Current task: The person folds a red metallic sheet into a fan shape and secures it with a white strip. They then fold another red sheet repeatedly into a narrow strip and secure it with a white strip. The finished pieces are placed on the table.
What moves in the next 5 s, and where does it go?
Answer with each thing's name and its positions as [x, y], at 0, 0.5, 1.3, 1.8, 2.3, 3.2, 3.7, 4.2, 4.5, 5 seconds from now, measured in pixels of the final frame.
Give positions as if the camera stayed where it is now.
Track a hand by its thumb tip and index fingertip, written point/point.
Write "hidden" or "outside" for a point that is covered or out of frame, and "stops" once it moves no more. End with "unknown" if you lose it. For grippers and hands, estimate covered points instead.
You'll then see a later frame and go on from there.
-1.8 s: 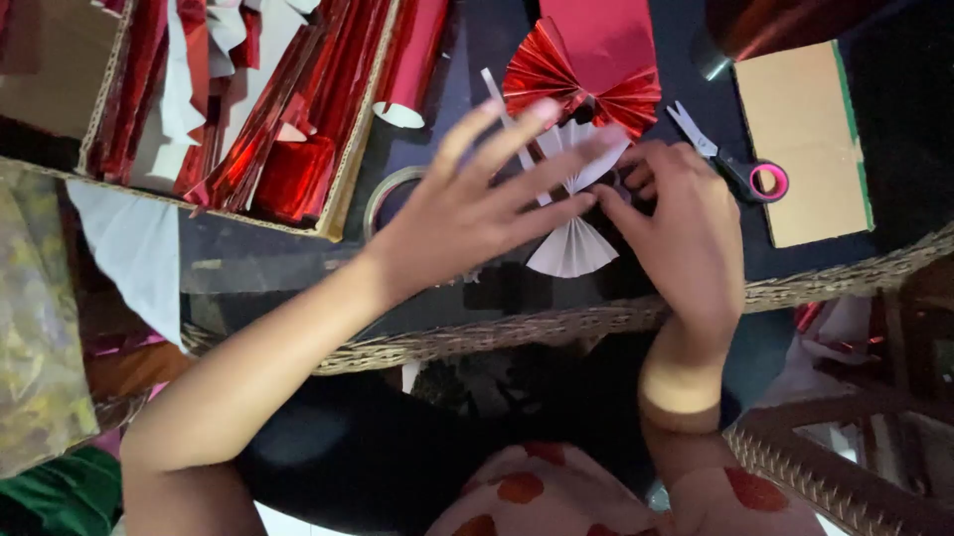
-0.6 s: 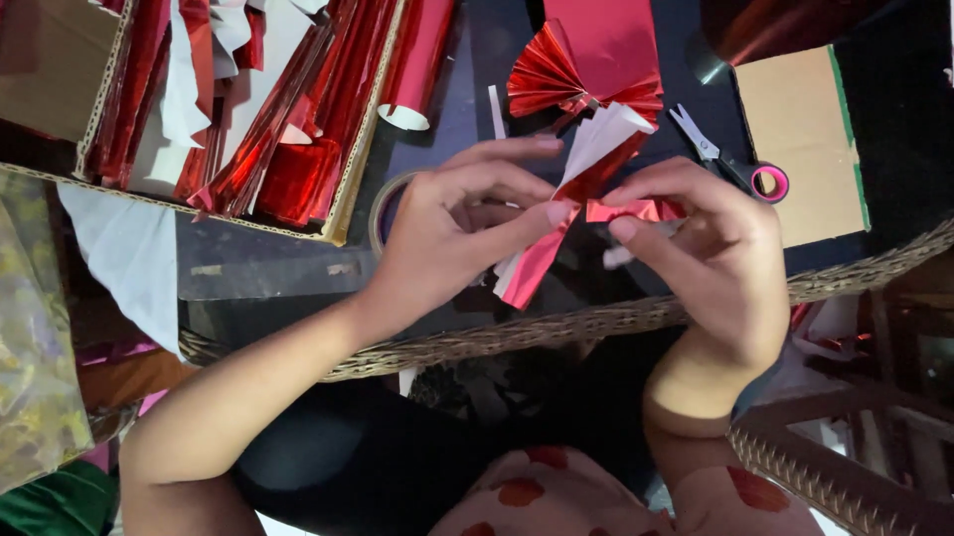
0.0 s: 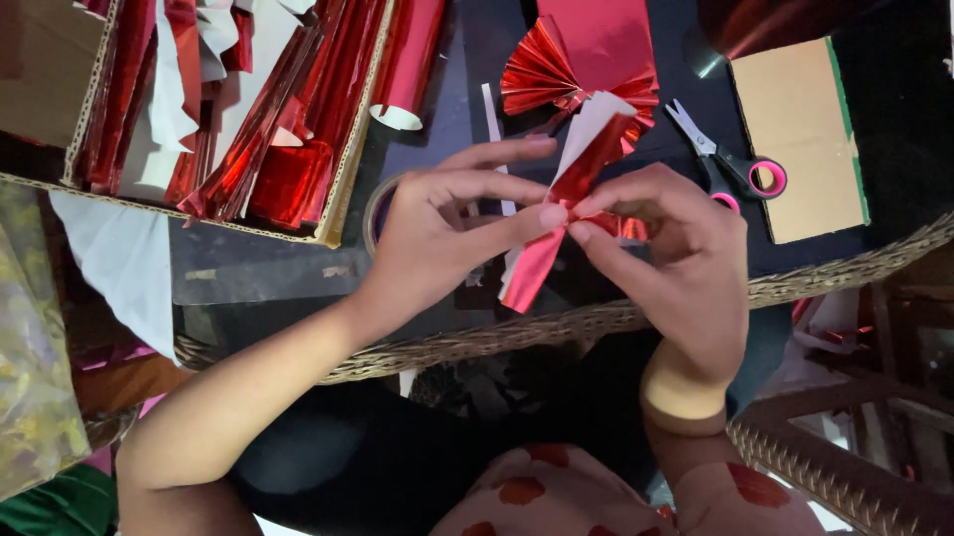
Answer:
pleated red foil fan with white back: [563, 205] [504, 141] [536, 164] [570, 221] [572, 229] [577, 263] [593, 311] [593, 304] [569, 271] [558, 275]
narrow crinkled red foil strip: [623, 226] [626, 167] [653, 266] [598, 253] [592, 254] [627, 275] [614, 275] [610, 276] [629, 285] [615, 291]
left hand: [551, 218]/[558, 196] [496, 151]/[506, 131] [523, 180]/[535, 158] [553, 226]/[566, 215] [559, 234]/[571, 227] [568, 271]/[579, 261] [576, 325]/[580, 309] [576, 322]/[572, 318] [569, 281]/[570, 284] [563, 285]/[565, 283]
right hand: [574, 223]/[581, 203] [700, 205]/[715, 176] [667, 204]/[655, 203] [590, 238]/[578, 242] [590, 240]/[581, 253] [657, 213]/[626, 191] [633, 218]/[601, 207] [620, 223]/[628, 211] [755, 181]/[773, 175] [629, 234]/[714, 85]

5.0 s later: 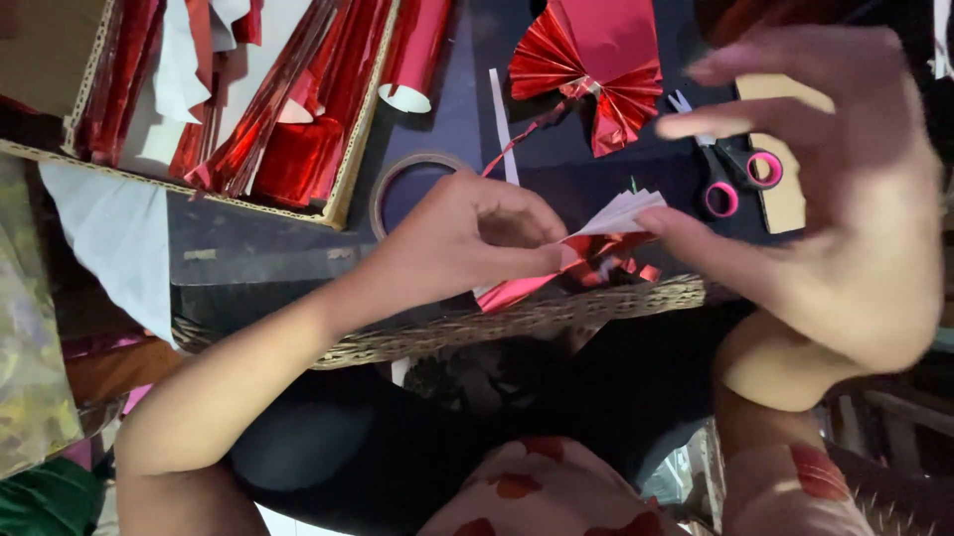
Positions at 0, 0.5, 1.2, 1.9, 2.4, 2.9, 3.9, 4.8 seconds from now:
pleated red foil fan with white back: [569, 253] [564, 251] [592, 188] [565, 247] [558, 253] [541, 250] [569, 271] [573, 271]
narrow crinkled red foil strip: [626, 268] [584, 258] [523, 243] hidden hidden hidden [504, 264] hidden
left hand: [576, 261]/[576, 261] [567, 260]/[561, 264] [512, 212]/[528, 81] [556, 264]/[542, 92] [555, 270]/[548, 98] [547, 274]/[536, 81] [562, 287]/[582, 130] [571, 288]/[589, 147]
right hand: [643, 210]/[737, 58] [567, 262]/[543, 180] [596, 213]/[631, 92] [576, 262]/[557, 138] [566, 277]/[595, 141] [617, 217]/[628, 177] [594, 292]/[642, 227] [583, 283]/[642, 224]

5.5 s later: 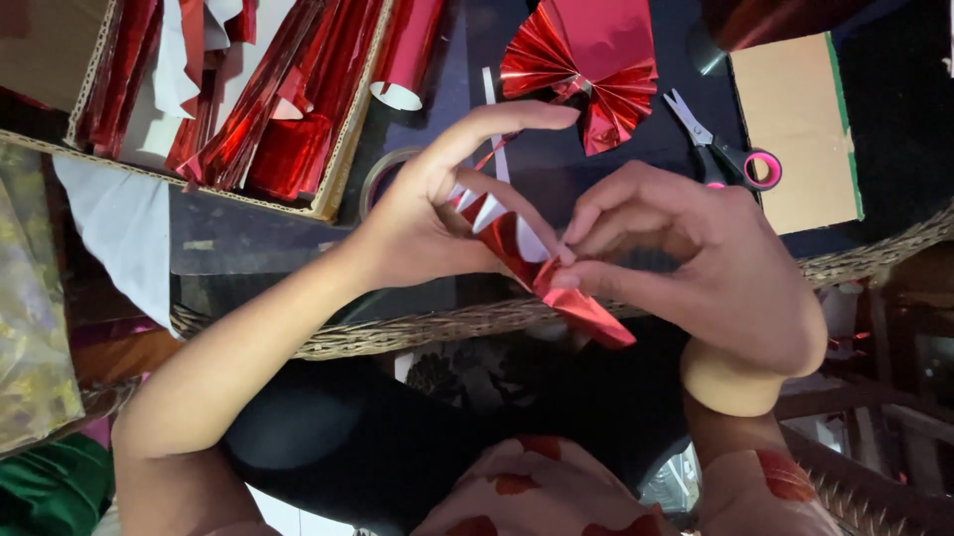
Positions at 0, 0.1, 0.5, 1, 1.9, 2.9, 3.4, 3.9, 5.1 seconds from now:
pleated red foil fan with white back: [546, 275] [547, 270] [560, 165] [539, 174] [540, 203] [600, 165] [513, 57] [541, 97] [556, 148]
narrow crinkled red foil strip: hidden hidden hidden [482, 174] hidden [553, 205] [527, 148] [535, 134] [552, 186]
left hand: [536, 266]/[564, 142] [540, 258]/[551, 119] [531, 181]/[504, 52] [532, 180]/[478, 34] [540, 224]/[499, 54] [539, 242]/[517, 61] [459, 101]/[429, 36] [479, 114]/[434, 73] [525, 176]/[502, 68]
right hand: [565, 286]/[568, 240] [566, 284]/[569, 234] [580, 180]/[570, 144] [542, 189]/[574, 140] [556, 204]/[585, 161] [625, 180]/[657, 106] [803, 30]/outside [605, 123]/[613, 85] [572, 222]/[597, 72]

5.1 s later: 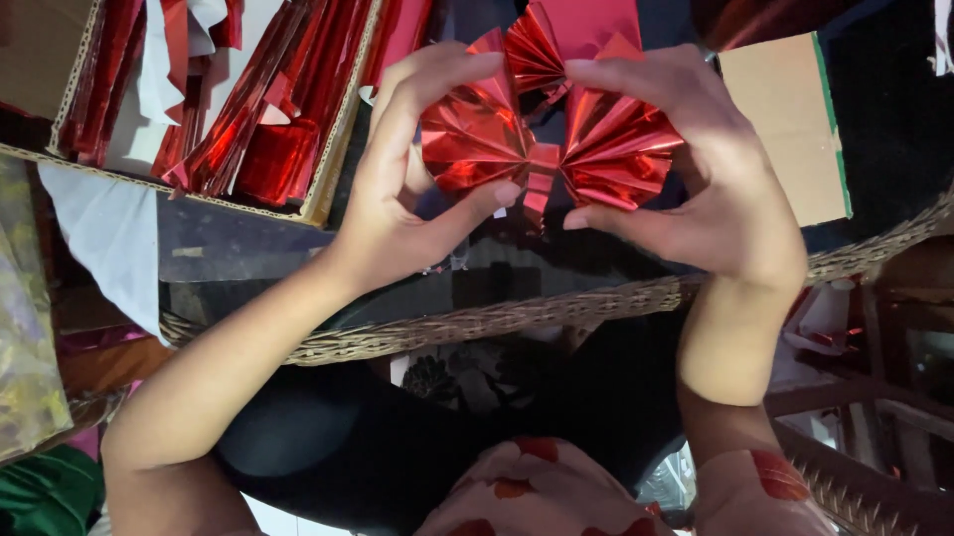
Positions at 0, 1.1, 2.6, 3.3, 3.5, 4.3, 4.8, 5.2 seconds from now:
pleated red foil fan with white back: [543, 152] [494, 43] [551, 78] stops
narrow crinkled red foil strip: [538, 191] [500, 94] [550, 107] stops
red foil bow with twisted tail: [560, 74] [589, 122] [640, 78] [637, 64] stops
curled red foil sheet with white back: [398, 39] [398, 39] [398, 39] [475, 20] [536, 129] [555, 203] [599, 255] [567, 230]
left hand: [512, 180]/[486, 73] [427, 92]/outside [480, 143]/[506, 82] [435, 75]/[445, 19] [501, 142]/[496, 85] [519, 230]/[546, 179] [530, 220]/[552, 162] [508, 173]/[529, 151]
right hand: [560, 226]/[582, 76] [589, 144]/[589, 116] [686, 57]/[657, 25] [644, 69]/[627, 42] [526, 153]/[548, 39] [579, 198]/[565, 145] [560, 214]/[528, 187] [569, 200]/[553, 180]

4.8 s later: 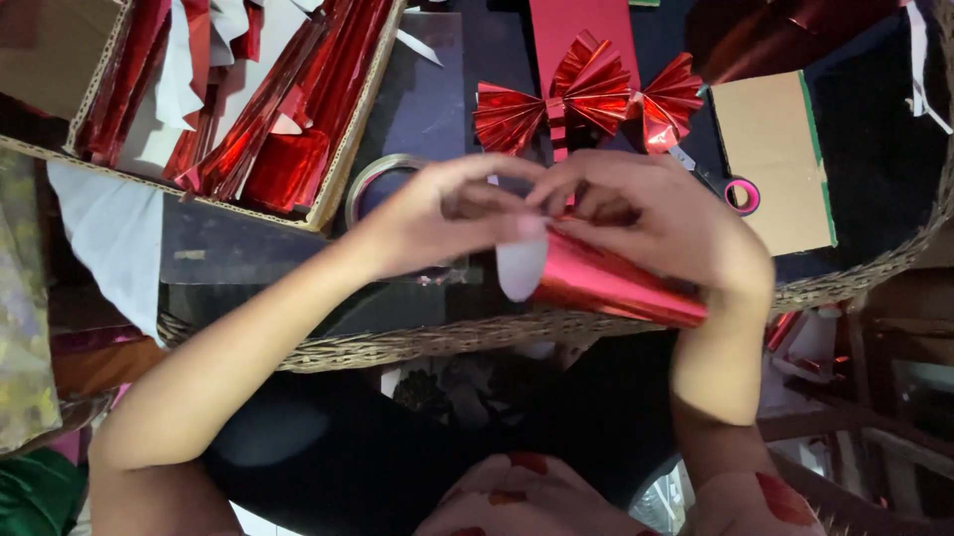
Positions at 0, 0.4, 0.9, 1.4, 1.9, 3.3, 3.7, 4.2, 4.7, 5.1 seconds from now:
pleated red foil fan with white back: [555, 106] [555, 106] [555, 106] [555, 106] [562, 83] [528, 35] stops
narrow crinkled red foil strip: [559, 140] [559, 140] [559, 140] [559, 140] [574, 157] [561, 90] stops
curled red foil sheet with white back: [596, 272] [568, 247] [575, 270] [593, 215] [696, 368] [557, 216] [565, 201] [569, 200] [571, 211] [571, 208]
left hand: [531, 236]/[554, 182] [512, 190]/[532, 171] [522, 248]/[526, 136] [553, 295]/[561, 254] [535, 172]/[533, 147] [512, 241]/[553, 235] [523, 251]/[533, 257] [538, 252]/[525, 250] [527, 261]/[526, 267] [527, 261]/[522, 259]
right hand: [560, 232]/[530, 205] [569, 219]/[554, 199] [571, 258]/[551, 204] [611, 193]/[559, 140] [716, 322]/[668, 329] [585, 274]/[576, 247] [599, 250]/[600, 240] [569, 257]/[557, 246] [582, 260]/[568, 251] [581, 261]/[577, 253]

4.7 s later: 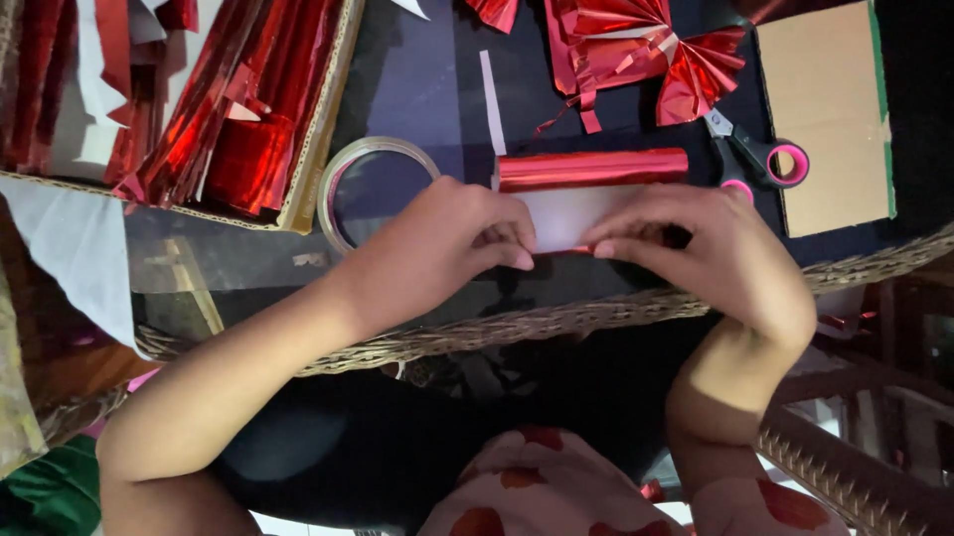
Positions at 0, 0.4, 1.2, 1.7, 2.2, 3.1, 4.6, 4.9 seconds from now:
curled red foil sheet with white back: [587, 198] [587, 193] [602, 188] [603, 185] [602, 183] [603, 189] [588, 210] [605, 182]
left hand: [535, 261]/[535, 266] [536, 260]/[530, 259] [521, 236]/[564, 255] [499, 248]/[566, 253] [482, 234]/[552, 249] [520, 258]/[511, 237] [499, 246]/[508, 257] [527, 199]/[577, 199]
right hand: [600, 254]/[583, 243] [598, 253]/[594, 243] [618, 259]/[610, 241] [619, 259]/[604, 243] [624, 256]/[586, 250] [675, 287]/[651, 260] [611, 293]/[589, 264] [587, 261]/[586, 227]

